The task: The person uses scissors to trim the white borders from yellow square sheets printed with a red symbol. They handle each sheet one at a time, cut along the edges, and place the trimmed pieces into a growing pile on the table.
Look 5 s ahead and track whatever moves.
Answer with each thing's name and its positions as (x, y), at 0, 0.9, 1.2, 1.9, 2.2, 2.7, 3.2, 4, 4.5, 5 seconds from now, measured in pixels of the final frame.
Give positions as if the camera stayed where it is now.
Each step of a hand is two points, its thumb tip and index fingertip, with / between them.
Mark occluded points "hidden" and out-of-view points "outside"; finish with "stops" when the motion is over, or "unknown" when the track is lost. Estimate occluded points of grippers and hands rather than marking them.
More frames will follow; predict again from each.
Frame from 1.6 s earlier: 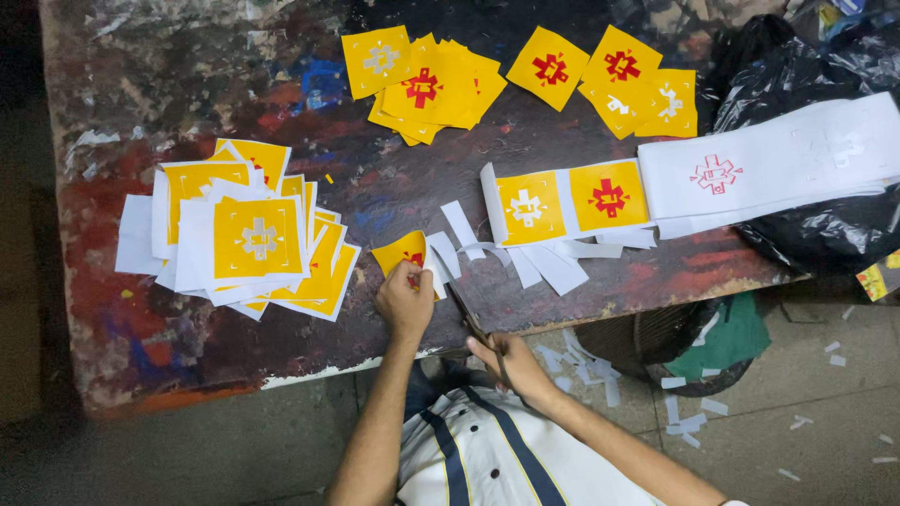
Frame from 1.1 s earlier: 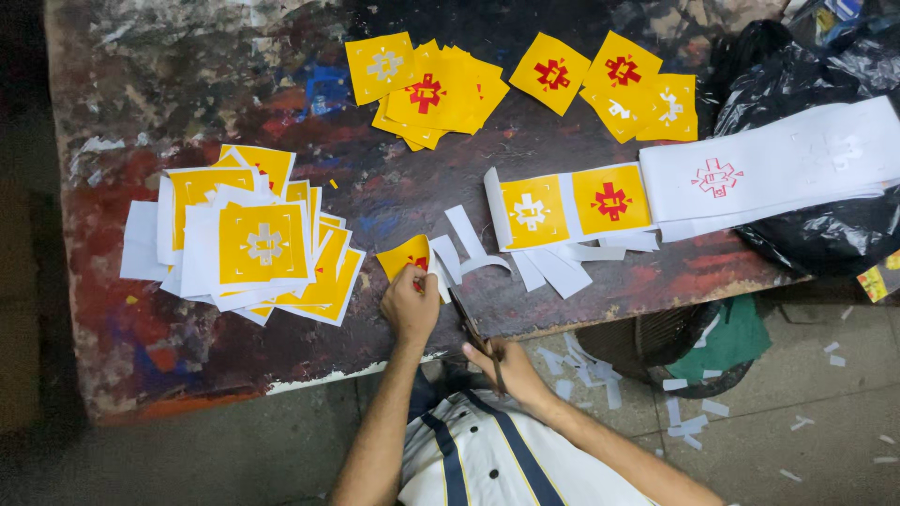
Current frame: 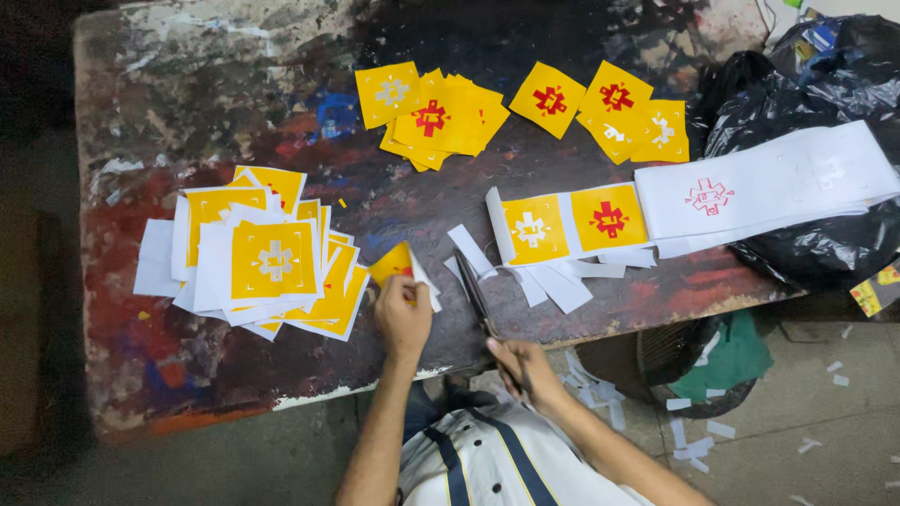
large metal scissors: (491, 326) (557, 363) (554, 351) (540, 361) (551, 355) (549, 360) (537, 370) (541, 390) (517, 390) (525, 399)
yellow sheet with red symbol: (399, 273) (437, 132) stops
yellow sheet with white symbol: (273, 260) (273, 260) (273, 260) (258, 273) (367, 248) (457, 327) (455, 316) (446, 308) stops
narrow white paper strip: (471, 250) (507, 295) hidden hidden hidden hidden hidden hidden hidden hidden
left hand: (420, 280)/(415, 287) (509, 308)/(501, 274) (523, 351)/(519, 349) (286, 300)/(283, 272) (361, 307)/(369, 284) (437, 346)/(419, 316) (494, 313)/(474, 299) (460, 313)/(455, 314) stops
right hand: (492, 344)/(505, 370) (567, 394)/(582, 420) (562, 382)/(570, 406) (546, 387)/(560, 410) (556, 379)/(567, 404) (555, 386)/(570, 411) (540, 390)/(557, 416) (546, 417)/(564, 440) (519, 413)/(538, 433) (530, 429)/(549, 445)

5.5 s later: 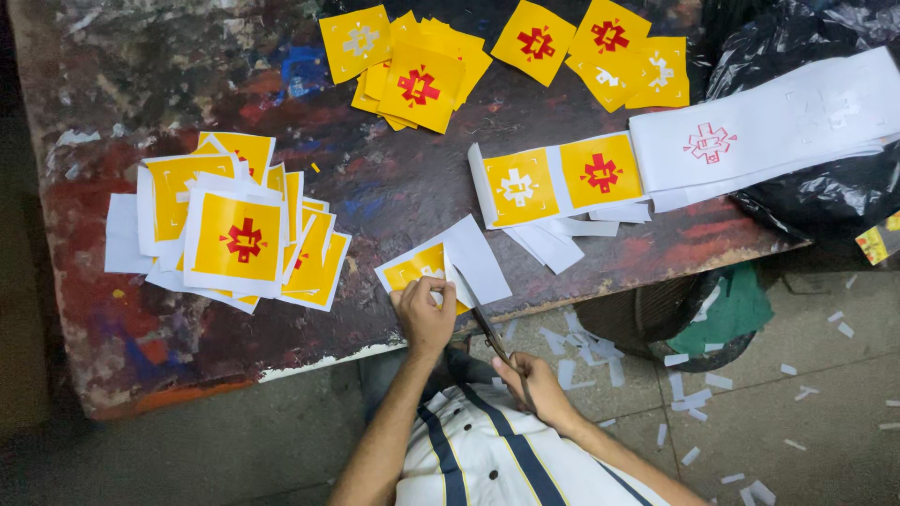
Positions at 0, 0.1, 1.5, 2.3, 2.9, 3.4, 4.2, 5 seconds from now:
large metal scissors: (496, 346) (496, 345) (479, 316) (537, 341) (527, 325) (513, 327) (489, 328) (484, 321)
yellow sheet with white symbol: (429, 277) (428, 276) (419, 277) (406, 243) (420, 262) (410, 256) stops
left hand: (451, 284)/(445, 289) (451, 284)/(445, 289) (448, 285)/(441, 291) (420, 287)/(417, 276) (462, 273)/(437, 250) (439, 262)/(434, 261) stops
right hand: (496, 360)/(513, 385) (496, 359)/(513, 384) (472, 324)/(493, 351) (545, 362)/(561, 390) (529, 341)/(546, 368) (519, 347)/(534, 372) (488, 339)/(512, 363) (482, 335)/(506, 362)

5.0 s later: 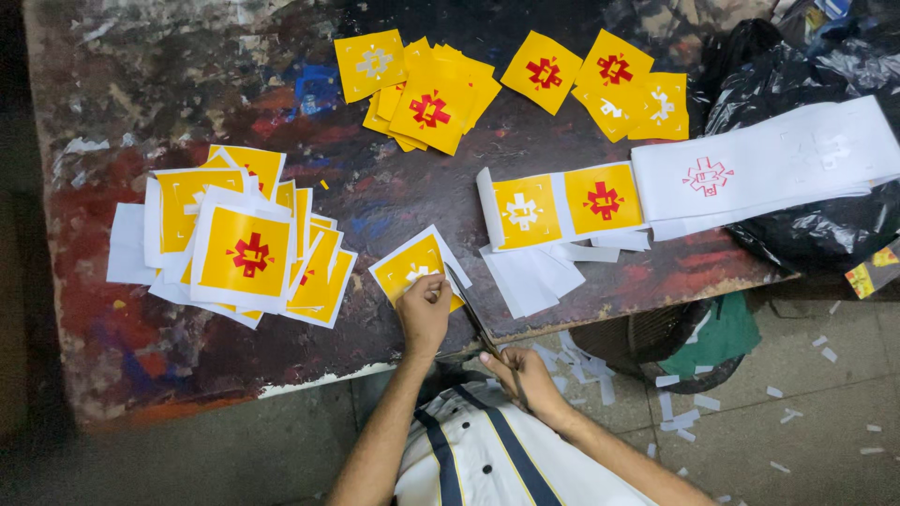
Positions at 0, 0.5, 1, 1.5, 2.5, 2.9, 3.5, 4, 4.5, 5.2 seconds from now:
large metal scissors: (487, 340) (481, 327) (475, 313) (490, 310) (517, 339) (507, 358) (476, 347) stops
yellow sheet with white symbol: (418, 274) (419, 274) (419, 275) (416, 279) (400, 283) (395, 288) (394, 289) stops
narrow white paper strip: hidden hidden (455, 259) (479, 262) stops
left hand: (446, 283)/(442, 278) (449, 286)/(445, 280) (450, 288)/(447, 282) (446, 292)/(444, 288) (438, 284)/(425, 273) (434, 292)/(427, 294) (430, 299)/(425, 300) (423, 307)/(417, 313) (424, 286)/(411, 295) (413, 295)/(409, 296)
right hand: (485, 354)/(508, 381) (478, 338)/(499, 364) (470, 321)/(486, 349) (493, 325)/(504, 354) (521, 354)/(536, 381) (515, 382)/(538, 402) (472, 356)/(498, 382) (468, 358)/(499, 377) (472, 359)/(505, 373) (468, 362)/(496, 381)

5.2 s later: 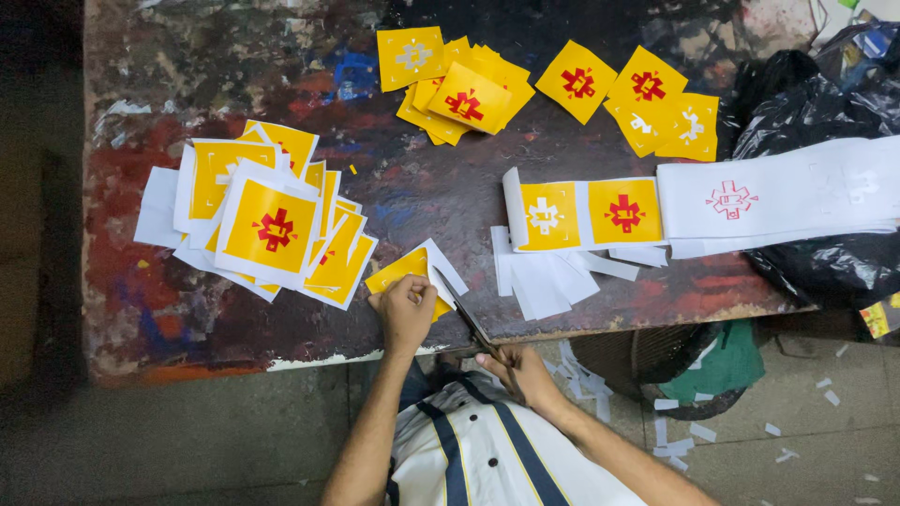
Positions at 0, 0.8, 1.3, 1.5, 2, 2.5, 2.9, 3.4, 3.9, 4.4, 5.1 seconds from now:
large metal scissors: (484, 342) (474, 327) (470, 321) (469, 319) (507, 305) (538, 329) (535, 330) (530, 340) (523, 345) (515, 350) (512, 354)
yellow sheet with white symbol: (412, 284) (409, 285) (408, 285) (409, 285) (412, 286) (445, 279) (440, 290) (436, 286) (436, 292) (434, 268) (427, 272)
narrow white paper strip: (447, 267) (447, 267) (447, 267) (447, 267) (479, 256) stops
left hand: (432, 285)/(428, 287) (432, 288)/(427, 291) (432, 288)/(428, 292) (433, 288)/(428, 290) (428, 291)/(423, 291) (446, 311)/(443, 301) (484, 310)/(455, 284) (471, 303)/(457, 275) (464, 295)/(453, 300) (459, 274)/(453, 268) (454, 273)/(448, 270)
right hand: (480, 357)/(506, 379) (470, 340)/(496, 363) (462, 330)/(488, 356) (462, 327)/(486, 355) (506, 321)/(515, 348) (537, 343)/(548, 369) (535, 346)/(547, 373) (529, 357)/(543, 382) (524, 365)/(545, 388) (516, 363)/(536, 391) (510, 373)/(532, 394)

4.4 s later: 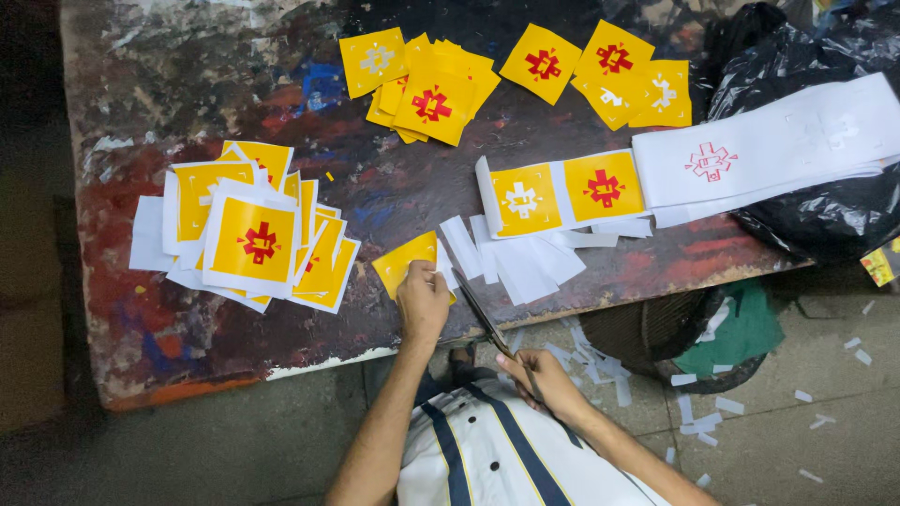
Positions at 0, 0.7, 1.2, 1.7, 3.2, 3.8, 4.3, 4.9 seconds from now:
large metal scissors: (501, 344) (500, 349) (484, 332) (493, 343) (484, 330) (469, 311) (495, 317) (564, 329)
yellow sheet with white symbol: (413, 271) (408, 277) (407, 279) (407, 279) (406, 282) (406, 282) (409, 282) (393, 238)
left hand: (438, 275)/(432, 269) (435, 275)/(429, 272) (431, 276)/(429, 274) (432, 276)/(430, 273) (432, 279)/(430, 276) (431, 280)/(429, 276) (431, 281)/(427, 274) (389, 232)/(381, 226)
right hand: (502, 358)/(525, 384) (499, 368)/(524, 387) (474, 344)/(506, 362) (494, 371)/(523, 382) (477, 348)/(514, 361) (463, 326)/(497, 344) (497, 334)/(517, 358) (561, 350)/(577, 375)

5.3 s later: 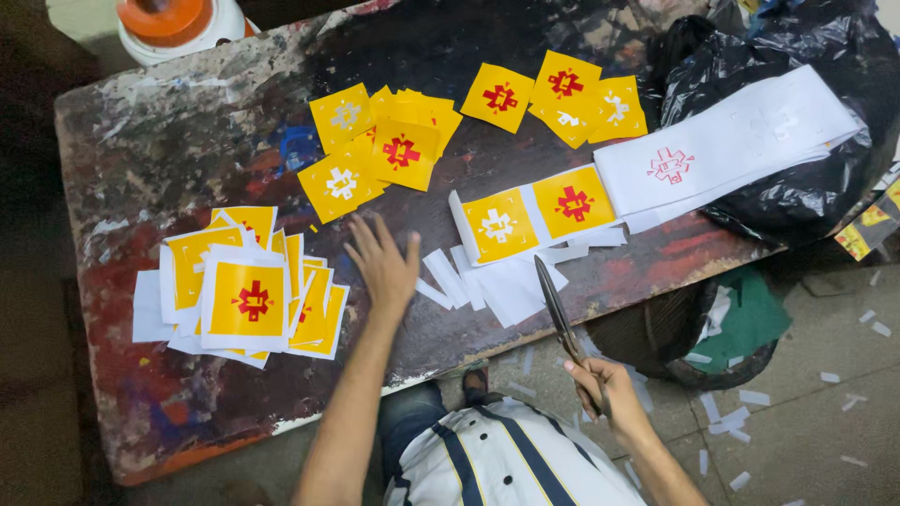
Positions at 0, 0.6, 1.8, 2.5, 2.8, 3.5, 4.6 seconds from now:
large metal scissors: (572, 346) (598, 339) (540, 339) (515, 354) (512, 358) stops
yellow sheet with red symbol: (252, 299) (252, 299) (413, 320) (424, 307) (425, 305) (426, 306) (423, 312)
left hand: (415, 236)/(372, 215) (536, 338)/(538, 325) (459, 326)/(428, 310) (464, 327)/(433, 294) (446, 314)/(431, 295) (442, 292)/(435, 284) (443, 325)/(436, 320)
right hand: (569, 366)/(583, 390) (598, 358)/(606, 385) (543, 361)/(559, 382) (521, 377)/(542, 398) (517, 381)/(540, 399) stops

